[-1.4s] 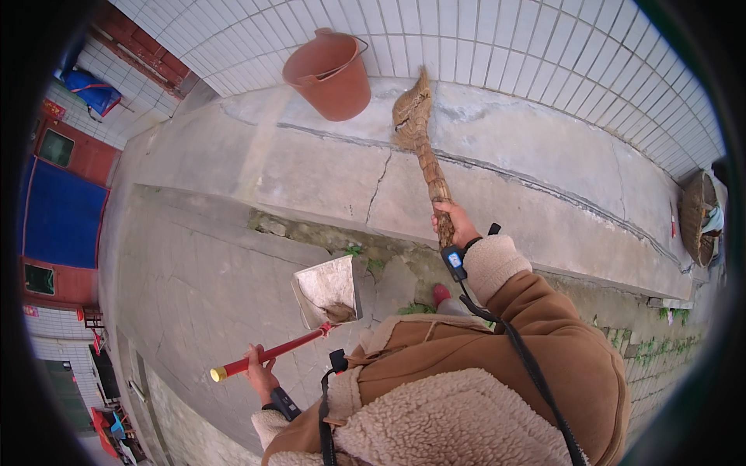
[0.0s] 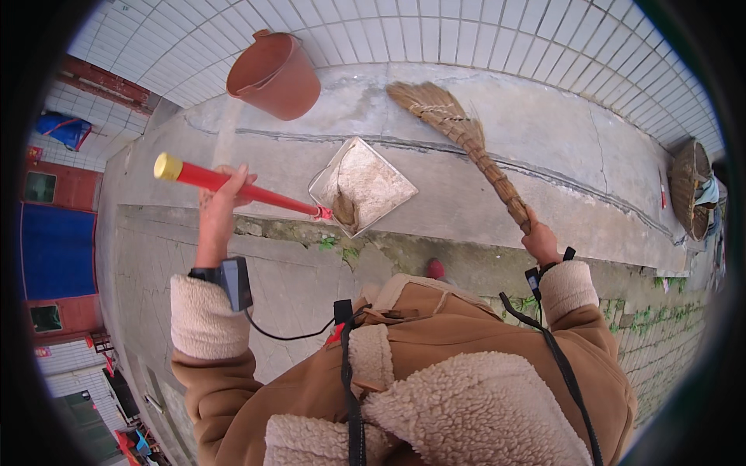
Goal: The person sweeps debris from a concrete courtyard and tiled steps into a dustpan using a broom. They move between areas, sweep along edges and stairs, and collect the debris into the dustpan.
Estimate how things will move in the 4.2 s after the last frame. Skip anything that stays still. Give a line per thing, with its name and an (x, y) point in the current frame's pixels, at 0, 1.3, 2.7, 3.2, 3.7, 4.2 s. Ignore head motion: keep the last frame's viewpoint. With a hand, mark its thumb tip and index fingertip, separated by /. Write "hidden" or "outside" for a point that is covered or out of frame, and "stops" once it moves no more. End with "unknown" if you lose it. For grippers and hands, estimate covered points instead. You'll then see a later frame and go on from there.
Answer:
straw hand broom: (473, 147) (449, 193) (413, 257) (640, 184) (644, 131) (553, 135)
metal dustpan with red handle: (356, 190) (380, 208) (311, 256) (398, 180) (452, 123) (403, 132)
left hand: (241, 169)/(241, 184) (272, 147)/(265, 167) (242, 166)/(240, 185) (258, 127)/(251, 154) (312, 79)/(311, 99) (268, 101)/(263, 120)
right hand: (527, 235)/(528, 206) (503, 296)/(507, 262) (452, 374)/(469, 347) (612, 254)/(625, 247) (631, 166)/(637, 165) (557, 233)/(571, 208)

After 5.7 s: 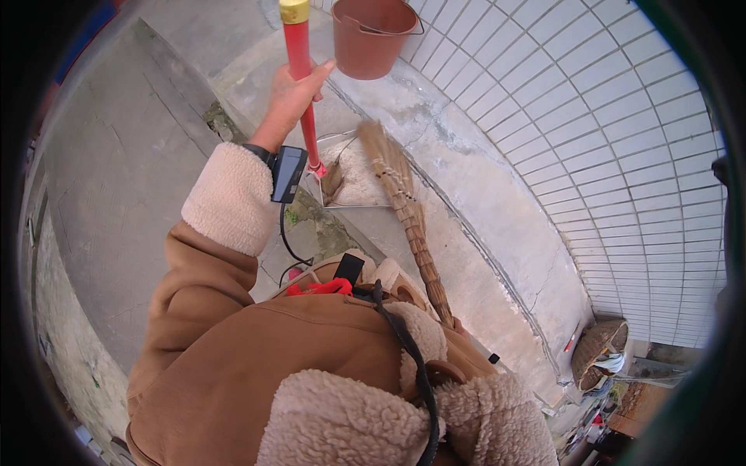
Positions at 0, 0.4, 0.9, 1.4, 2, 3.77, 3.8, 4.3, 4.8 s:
straw hand broom: (408, 212) (375, 149) (287, 194) (274, 121) (246, 24) outside outside outside outside
metal dustpan with red handle: (347, 175) (232, 175) (176, 196) (158, 180) (100, 152) (103, 49) (103, 46) (108, 30) (118, 23)
left hand: (331, 65)/(313, 82) (177, 90)/(176, 106) (142, 116)/(143, 133) (105, 155)/(108, 170) (48, 178)/(51, 190) unknown
right hand: (447, 329)/(451, 316) (437, 284)/(444, 252) (375, 299)/(377, 264) (343, 262)/(350, 222) (292, 80)/(298, 61) outside outside (175, 1)/(178, 2) (163, 2)/(165, 3)

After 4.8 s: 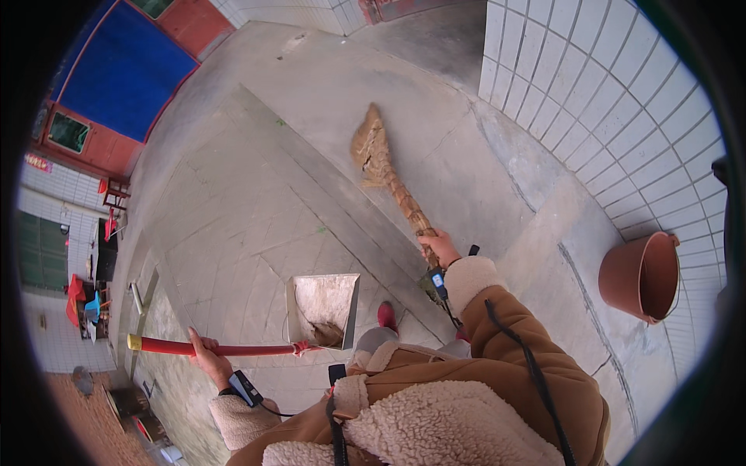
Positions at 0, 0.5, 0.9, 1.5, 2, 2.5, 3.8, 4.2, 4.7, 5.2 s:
straw hand broom: (394, 182) (439, 181) (387, 178) (500, 250) (484, 272) (498, 269) (580, 235) (549, 269) (543, 282) (448, 310)
metal dustpan with red handle: (322, 313) (281, 240) (297, 228) (339, 269) (389, 288) (397, 311) (451, 256) (491, 256) (462, 279) (374, 304)
left hand: (189, 327)/(197, 346) (195, 219)/(194, 235) (201, 201)/(201, 215) (226, 213)/(228, 231) (259, 235)/(258, 255) (264, 263)/(264, 283) (384, 205)/(375, 215) (457, 210)/(444, 221) (419, 228)/(405, 239) (362, 248)/(350, 255)
right hand: (418, 239)/(420, 236) (420, 246)/(423, 247) (377, 247)/(383, 243) (466, 327)/(478, 316) (497, 366)/(511, 344) (531, 346)/(538, 337) (577, 320)/(594, 297) (560, 358)/(574, 331) (534, 376)/(554, 350) (461, 418)/(481, 392)

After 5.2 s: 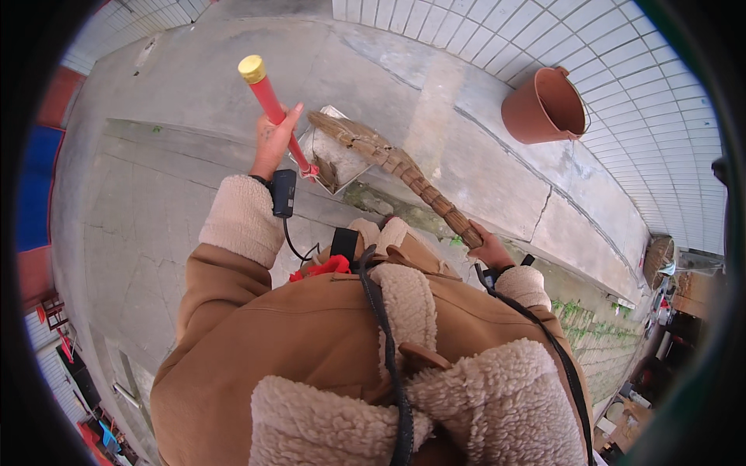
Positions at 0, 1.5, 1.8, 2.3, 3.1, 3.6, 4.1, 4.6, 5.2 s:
straw hand broom: (396, 163) (406, 169) (395, 183) (486, 155) (470, 118) (434, 77) (375, 94) (427, 128) (397, 138)
metal dustpan with red handle: (332, 157) (323, 182) (325, 179) (339, 164) (375, 139) (350, 151) (350, 195) (343, 157) (340, 129)
left hand: (300, 109)/(291, 123) (296, 135)/(286, 151) (297, 126)/(287, 140) (292, 117)/(283, 134) (314, 99)/(307, 116) (270, 127)/(270, 143) (260, 206)/(265, 223) (258, 145)/(259, 162) (283, 102)/(278, 118)
right hand: (469, 255)/(470, 221) (460, 256)/(465, 223) (466, 270)/(466, 236) (497, 263)/(513, 238) (511, 218)/(518, 189) (485, 141)/(483, 114) (448, 132)/(434, 106) (505, 182)/(495, 154) (470, 206)/(465, 177)

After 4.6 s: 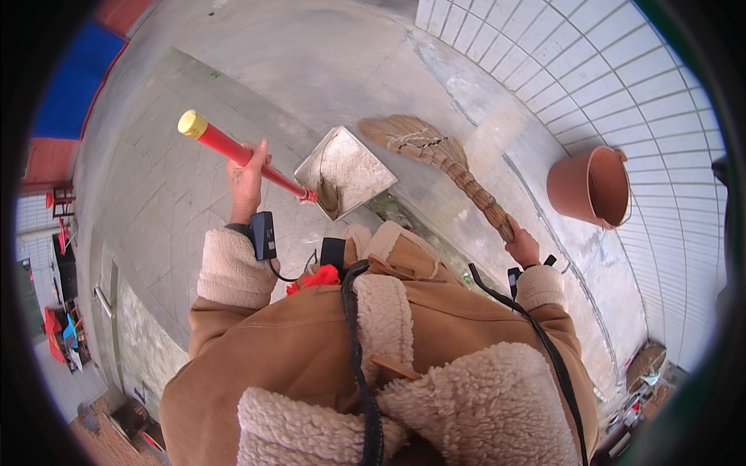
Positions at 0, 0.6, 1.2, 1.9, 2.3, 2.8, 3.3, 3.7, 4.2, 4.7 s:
straw hand broom: (450, 165) (418, 165) (402, 199) (432, 188) (426, 190) (352, 226) (377, 184) (318, 225) (402, 121) (505, 175)
metal dustpan with red handle: (342, 176) (352, 145) (326, 194) (309, 202) (280, 222) (286, 227) (285, 220) (282, 221) (298, 190) (346, 163)
left hand: (265, 142)/(263, 158) (306, 103)/(297, 118) (276, 154)/(270, 166) (264, 179)/(261, 187) (216, 208)/(219, 213) (236, 204)/(238, 212) (230, 200)/(232, 208) (219, 204)/(223, 208) (199, 198)/(202, 200) (236, 147)/(239, 148)
right hand: (508, 246)/(509, 214) (463, 257)/(470, 227) (445, 293)/(452, 263) (458, 294)/(473, 264) (445, 292)/(461, 264) (417, 312)/(420, 280) (420, 273)/(427, 240) (402, 291)/(396, 257) (445, 199)/(449, 169) (498, 266)/(516, 242)

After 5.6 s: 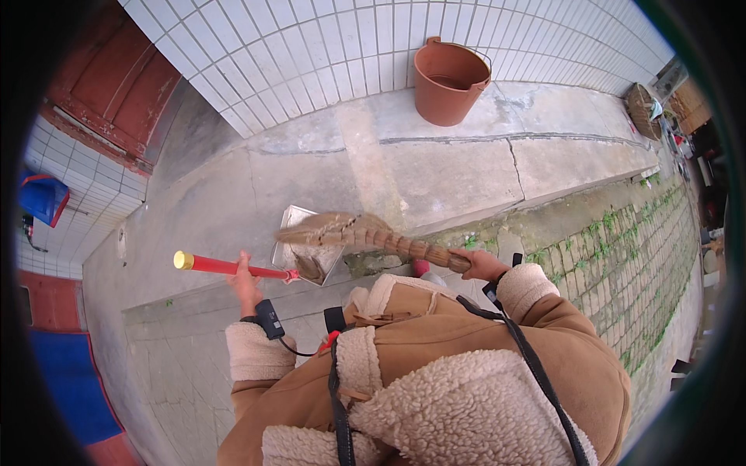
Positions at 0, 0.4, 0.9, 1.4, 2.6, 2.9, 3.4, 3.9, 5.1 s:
straw hand broom: (379, 238) (431, 114) (448, 94) (457, 156) (576, 196) (582, 218) (579, 236) (583, 211) (619, 172)
metal dustpan with red handle: (307, 254) (349, 200) (408, 150) (416, 167) (464, 208) (503, 207) (512, 228) (512, 210) (614, 155)
left hand: (243, 251)/(245, 256) (273, 209)/(274, 217) (346, 155)/(343, 166) (354, 152)/(348, 163) (409, 175)/(393, 182) (464, 162)/(447, 168) (483, 168)/(473, 176) (481, 162)/(470, 170) (609, 121)/(604, 124)
right hand: (464, 277)/(451, 248) (485, 169)/(478, 144) (496, 135)/(487, 116) (523, 194)/(509, 174) (588, 264)/(590, 239) (597, 279)/(596, 254) (605, 288)/(600, 264) (598, 274)/(600, 254) (631, 216)/(631, 204)

